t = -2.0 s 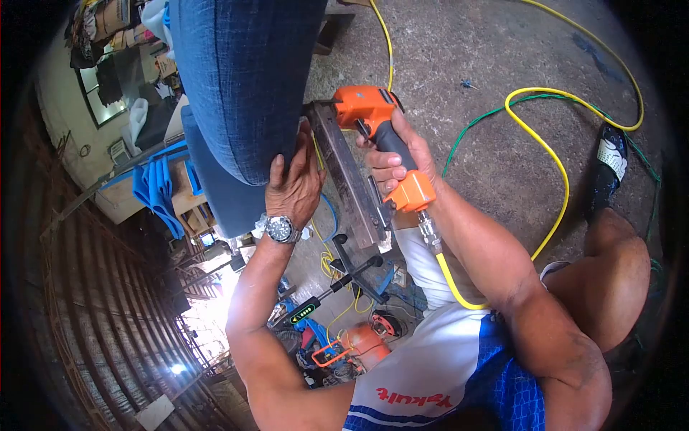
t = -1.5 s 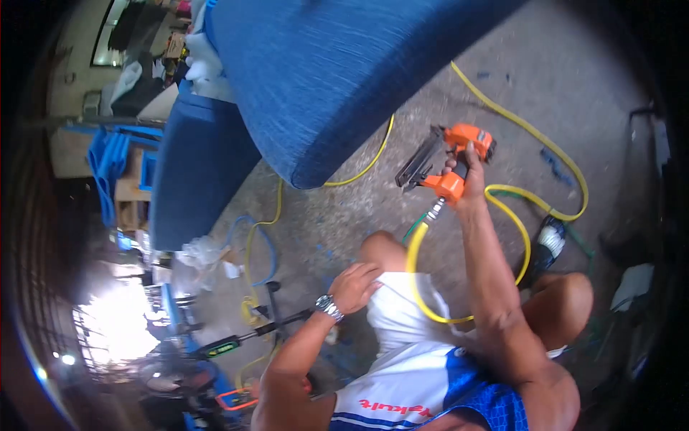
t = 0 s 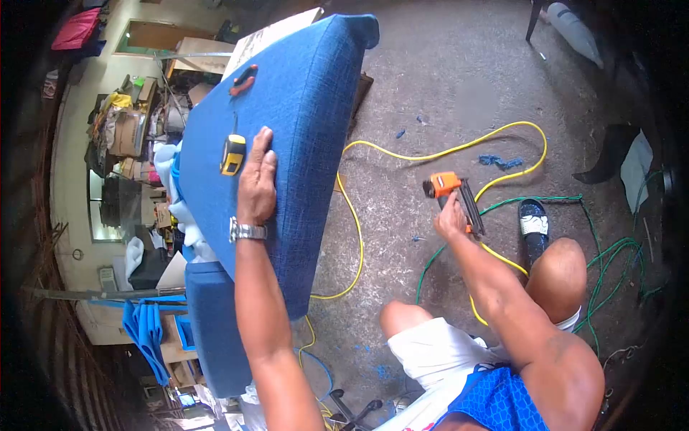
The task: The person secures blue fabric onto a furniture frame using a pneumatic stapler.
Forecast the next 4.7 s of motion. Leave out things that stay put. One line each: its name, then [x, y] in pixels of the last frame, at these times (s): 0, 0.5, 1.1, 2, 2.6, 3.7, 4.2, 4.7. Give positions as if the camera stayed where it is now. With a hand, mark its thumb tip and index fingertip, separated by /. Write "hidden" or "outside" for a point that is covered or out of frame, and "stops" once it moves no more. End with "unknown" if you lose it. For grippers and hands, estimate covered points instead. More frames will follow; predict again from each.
orange pneumatic stapler: [452, 198] [453, 217] stops
right hand: [442, 216]/[457, 192] [380, 167]/[376, 172] [359, 97]/[339, 95] [348, 120]/[329, 122] [348, 118]/[330, 121] [329, 143]/[312, 143] [328, 152]/[313, 152] [336, 139]/[315, 143]

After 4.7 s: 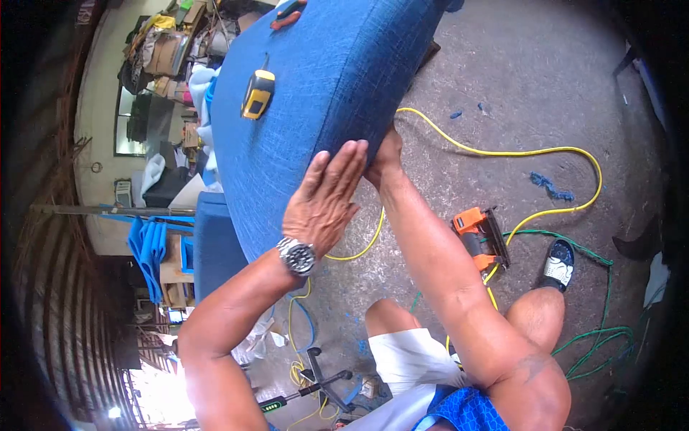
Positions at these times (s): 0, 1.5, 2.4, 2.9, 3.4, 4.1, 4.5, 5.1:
orange pneumatic stapler: [480, 238] [480, 238] [488, 237] [490, 236] [545, 198] [509, 178] [517, 198] [498, 216]
left hand: [354, 205]/[362, 153] [329, 35]/[345, 1] [399, 122]/[413, 83] [400, 119]/[417, 87] [407, 117]/[425, 74] [415, 114]/[424, 69] [341, 65]/[345, 26] [338, 118]/[316, 79]
right hand: [385, 108]/[359, 105] [394, 74]/[373, 73] [456, 235]/[474, 228] [466, 244]/[480, 239] [495, 169]/[467, 155] [466, 153]/[430, 150] [499, 168]/[460, 156] [488, 185]/[450, 178]

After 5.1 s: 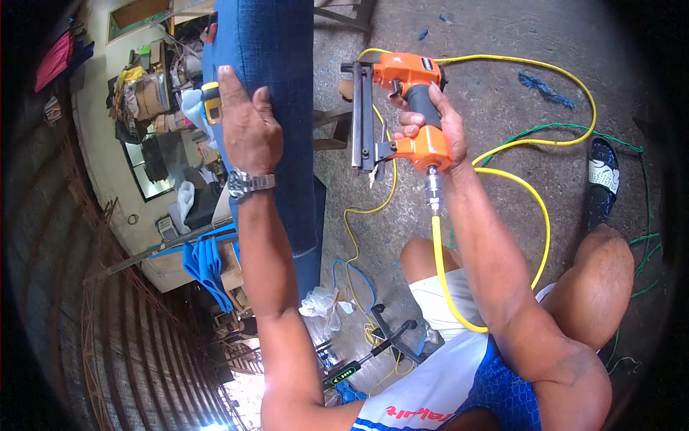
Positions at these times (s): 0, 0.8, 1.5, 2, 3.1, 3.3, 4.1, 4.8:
orange pneumatic stapler: [401, 110] [400, 105] [406, 96] [395, 109] [396, 102] [391, 104] [376, 108] [392, 110]
left hand: [261, 93]/[232, 74] [328, 120]/[320, 95] [317, 215]/[286, 183] [296, 113]/[227, 78] [331, 110]/[293, 68] [335, 130]/[319, 91] [338, 146]/[333, 107] [307, 160]/[267, 125]
right hand: [437, 86]/[394, 96] [440, 82]/[395, 93] [456, 72]/[414, 80] [441, 80]/[404, 93] [436, 79]/[398, 95] [429, 84]/[391, 99] [407, 92]/[372, 106] [431, 88]/[392, 101]

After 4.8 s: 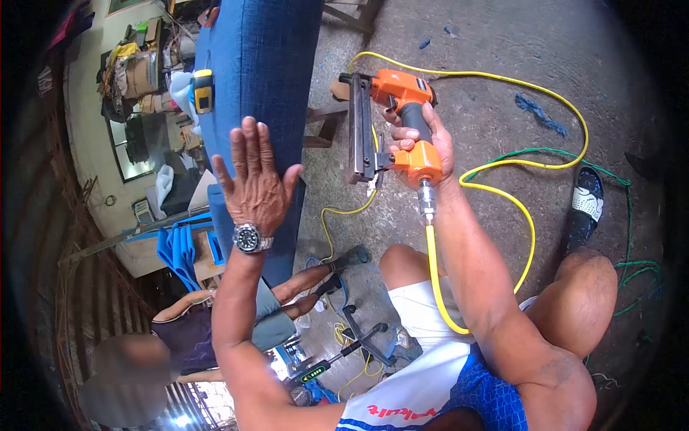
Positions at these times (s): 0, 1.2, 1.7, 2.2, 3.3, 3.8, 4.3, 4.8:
orange pneumatic stapler: [394, 125] [370, 133] [450, 150] [456, 107] [474, 111] stops
small red and black snips: [211, 17] [211, 17] [211, 17] [211, 17] [211, 17] [215, 4] [203, 42] [203, 42]
left hand: [297, 163]/[260, 123] [343, 236]/[335, 208] [256, 248]/[229, 223] [261, 178]/[217, 147] [211, 30]/[219, 15] [215, 4]/outside outside [199, 12]/[204, 11]
right hand: [432, 104]/[391, 112] [402, 111]/[362, 124] [436, 148]/[441, 154] [447, 131]/[462, 98] outside outside outside [209, 7]/outside

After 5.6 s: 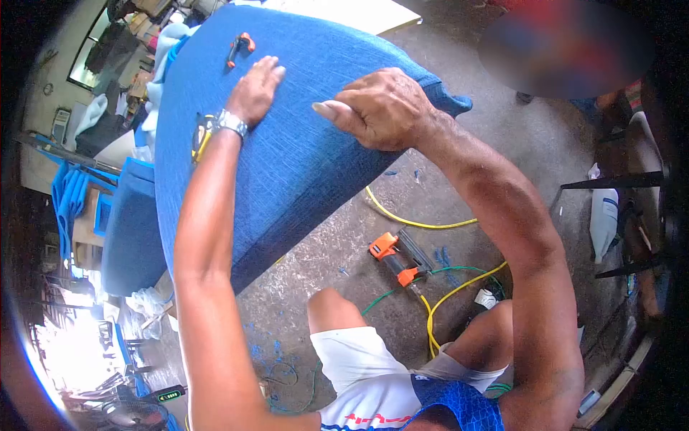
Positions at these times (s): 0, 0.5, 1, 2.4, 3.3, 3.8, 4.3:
left hand: [281, 69]/[273, 53] [350, 191]/[313, 126] [337, 187]/[304, 116] [396, 142]/[428, 96] [328, 105]/[333, 75] [391, 133]/[411, 84] [380, 231]/[404, 197]
right hand: [321, 112]/[345, 116] [312, 137]/[336, 131] [308, 148]/[325, 138] [414, 127]/[391, 111] [406, 129]/[380, 110] [408, 111]/[396, 98] [401, 110]/[382, 106]

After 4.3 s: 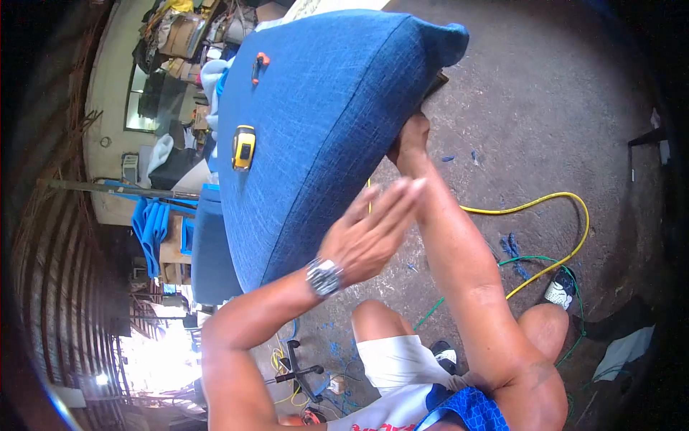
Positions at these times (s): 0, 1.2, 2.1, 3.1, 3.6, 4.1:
left hand: [397, 232]/[412, 193] [400, 265]/[435, 237] [407, 133]/[429, 95] [378, 196]/[394, 156] [368, 192]/[387, 145] [370, 200]/[395, 154]
right hand: [405, 95]/[390, 96] [390, 114]/[376, 110] [397, 127]/[379, 116] [381, 124]/[366, 125] [380, 123]/[376, 118] [452, 270]/[459, 259]

